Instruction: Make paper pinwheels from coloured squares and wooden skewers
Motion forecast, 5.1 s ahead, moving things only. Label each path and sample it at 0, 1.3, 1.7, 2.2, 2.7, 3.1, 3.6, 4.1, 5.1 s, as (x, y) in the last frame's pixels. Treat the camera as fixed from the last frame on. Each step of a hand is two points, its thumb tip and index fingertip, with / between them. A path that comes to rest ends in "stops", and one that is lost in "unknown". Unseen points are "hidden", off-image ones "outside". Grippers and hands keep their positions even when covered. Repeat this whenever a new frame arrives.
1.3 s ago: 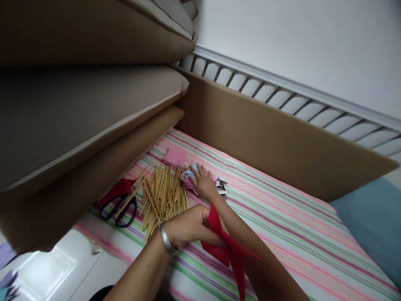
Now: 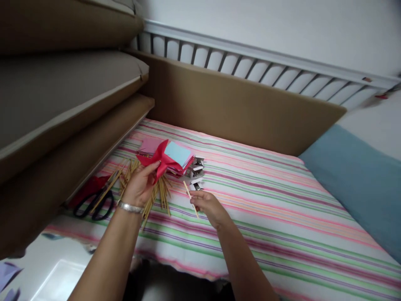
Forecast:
red paper pinwheel: (157, 161) (216, 204) (212, 201) (220, 201) stops
wooden skewer: (191, 199) (241, 186) (234, 186) (221, 184) (215, 186) stops
left hand: (160, 163)/(159, 159) (218, 204)/(215, 203) (214, 201)/(210, 199) (220, 199)/(217, 199) (218, 194)/(219, 194) (215, 191)/(218, 191) stops
right hand: (190, 200)/(189, 194) (243, 187)/(242, 185) (234, 186)/(228, 185) (224, 187)/(216, 183) (220, 191)/(213, 191) (219, 193)/(211, 190) (220, 191)/(214, 187) (221, 190)/(214, 188) (220, 191)/(213, 191)

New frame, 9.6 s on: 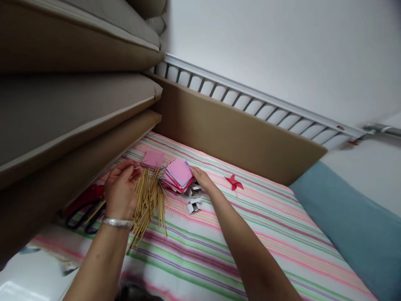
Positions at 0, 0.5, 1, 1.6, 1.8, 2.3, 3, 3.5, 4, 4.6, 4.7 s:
light blue paper square: (190, 166) (203, 161) (199, 203) (210, 200) (210, 200) (218, 197) (210, 198) (216, 205) (218, 207) (219, 216) (218, 217)
left hand: (136, 166)/(132, 162) (156, 170)/(155, 168) (192, 190)/(196, 189) (203, 189)/(207, 186) (202, 190)/(205, 186) (209, 191)/(209, 186) (206, 198)/(206, 195) (214, 203)/(211, 201) (222, 209)/(219, 205) (218, 218)/(214, 204) (219, 219)/(215, 206)
right hand: (192, 167)/(188, 167) (207, 169)/(202, 163) (216, 215)/(208, 199) (217, 222)/(211, 213) (219, 222)/(212, 215) (223, 209)/(220, 209) (215, 219)/(208, 214) (215, 214)/(214, 215) (219, 212)/(219, 216) (222, 215)/(224, 199) (221, 217)/(221, 200)

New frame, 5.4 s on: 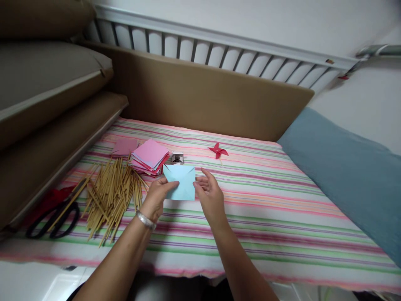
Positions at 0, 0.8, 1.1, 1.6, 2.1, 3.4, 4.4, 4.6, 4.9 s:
light blue paper square: (180, 182) (174, 178) (182, 184) (184, 186) (188, 196) (174, 178) (184, 187) stops
left hand: (182, 181)/(181, 179) (175, 181)/(175, 178) (185, 190)/(184, 188) (186, 193)/(187, 191) (185, 200)/(183, 203) (176, 177)/(173, 177) (187, 188)/(185, 189) (188, 190)/(186, 190) (187, 191)/(184, 192)
right hand: (195, 183)/(200, 170) (186, 191)/(182, 191) (187, 190)/(184, 191) (188, 191)/(185, 192) (191, 195)/(195, 169) (190, 193)/(186, 181) (189, 191)/(187, 192) stops

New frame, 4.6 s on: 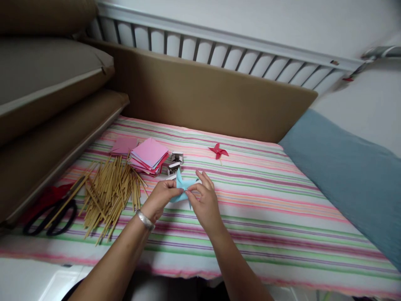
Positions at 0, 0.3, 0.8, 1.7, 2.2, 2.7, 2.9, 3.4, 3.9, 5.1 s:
light blue paper square: (184, 187) (184, 188) (189, 197) (174, 180) (170, 179) (180, 186) (180, 186) (181, 188) (126, 159) (100, 160)
left hand: (186, 190)/(185, 190) (186, 190)/(183, 192) (187, 200)/(181, 202) (177, 178)/(175, 178) (173, 178)/(171, 177) (185, 186)/(183, 185) (185, 186)/(184, 185) (186, 188)/(186, 187) (133, 159)/(131, 158) (105, 160)/(103, 160)
right hand: (189, 191)/(187, 192) (188, 191)/(187, 192) (192, 200)/(186, 180) (194, 188)/(192, 179) (186, 193)/(179, 194) (186, 190)/(185, 191) (187, 190)/(185, 191) (188, 191)/(187, 192) (182, 186)/(181, 183) (174, 186)/(172, 188)

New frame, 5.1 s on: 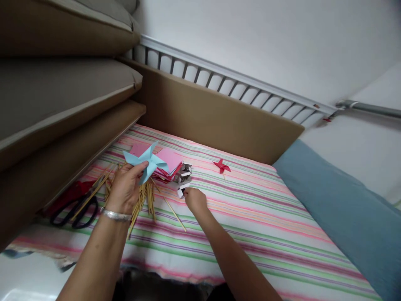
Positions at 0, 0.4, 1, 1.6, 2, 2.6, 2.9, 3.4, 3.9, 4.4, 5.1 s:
light blue paper square: (146, 162) (147, 163) (155, 166) (166, 169) (178, 178) (194, 185) (195, 187) (193, 186) (195, 188) stops
small metal pin: hidden hidden (189, 192) (193, 211) (195, 205) (197, 189) (198, 190) (196, 190) (198, 190) stops
left hand: (151, 162)/(146, 162) (151, 163)/(147, 162) (159, 167)/(155, 166) (169, 170)/(165, 169) (181, 176)/(178, 175) (198, 186)/(197, 182) (200, 188)/(199, 184) (199, 187)/(198, 184) (200, 189)/(200, 185) stops
right hand: (186, 194)/(184, 195) (182, 192)/(181, 191) (192, 194)/(189, 194) (198, 213)/(192, 211) (199, 206)/(195, 207) (199, 191)/(197, 191) (200, 191)/(198, 190) (198, 191)/(197, 191) (200, 192)/(199, 191) stops

